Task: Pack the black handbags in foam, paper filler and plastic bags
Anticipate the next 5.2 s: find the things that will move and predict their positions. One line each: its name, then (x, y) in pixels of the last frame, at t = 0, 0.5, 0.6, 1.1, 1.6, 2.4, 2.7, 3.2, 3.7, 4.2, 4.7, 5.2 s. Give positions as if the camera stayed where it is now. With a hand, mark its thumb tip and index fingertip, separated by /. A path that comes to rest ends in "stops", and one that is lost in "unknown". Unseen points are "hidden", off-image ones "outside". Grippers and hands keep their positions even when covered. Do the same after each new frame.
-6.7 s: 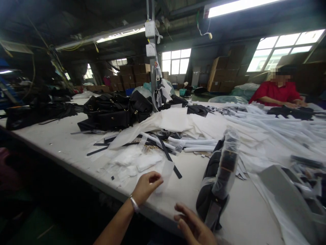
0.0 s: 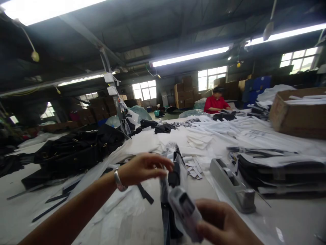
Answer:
black handbag with wrapped strap: hidden (175, 191) (174, 191) (176, 196) (178, 191) (176, 186) (169, 190) (164, 186) (159, 188) (158, 196) (152, 197) (150, 199)
small clear plastic sleeve: hidden (169, 157) (168, 157) (168, 159) (170, 160) (164, 178) (155, 173) (155, 170) (154, 171) (157, 173) (159, 167) (155, 169)
small cardboard strip: hidden hidden hidden hidden hidden hidden hidden (193, 171) (196, 168) (165, 174) (162, 174) (160, 175)
left hand: (168, 175)/(172, 168) (168, 154)/(168, 152) (168, 154)/(166, 152) (168, 155)/(167, 159) (168, 156)/(168, 159) (161, 170)/(165, 169) (153, 166)/(154, 163) (155, 167)/(157, 161) (153, 167)/(156, 168) (158, 171)/(162, 169) (157, 173)/(157, 164) (154, 173)/(151, 158)

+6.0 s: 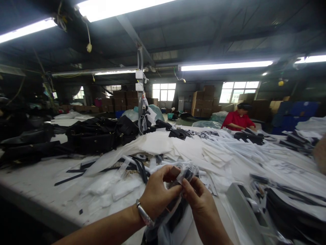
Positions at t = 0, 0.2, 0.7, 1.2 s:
black handbag with wrapped strap: (173, 214) (174, 217) (176, 212) (186, 216)
left hand: (183, 186)/(183, 177) (184, 184)/(187, 179) (179, 179)/(182, 172) (180, 196)/(183, 176)
right hand: (183, 179)/(180, 175) (184, 178)/(182, 175) (183, 182)/(181, 177) (182, 183)/(184, 185)

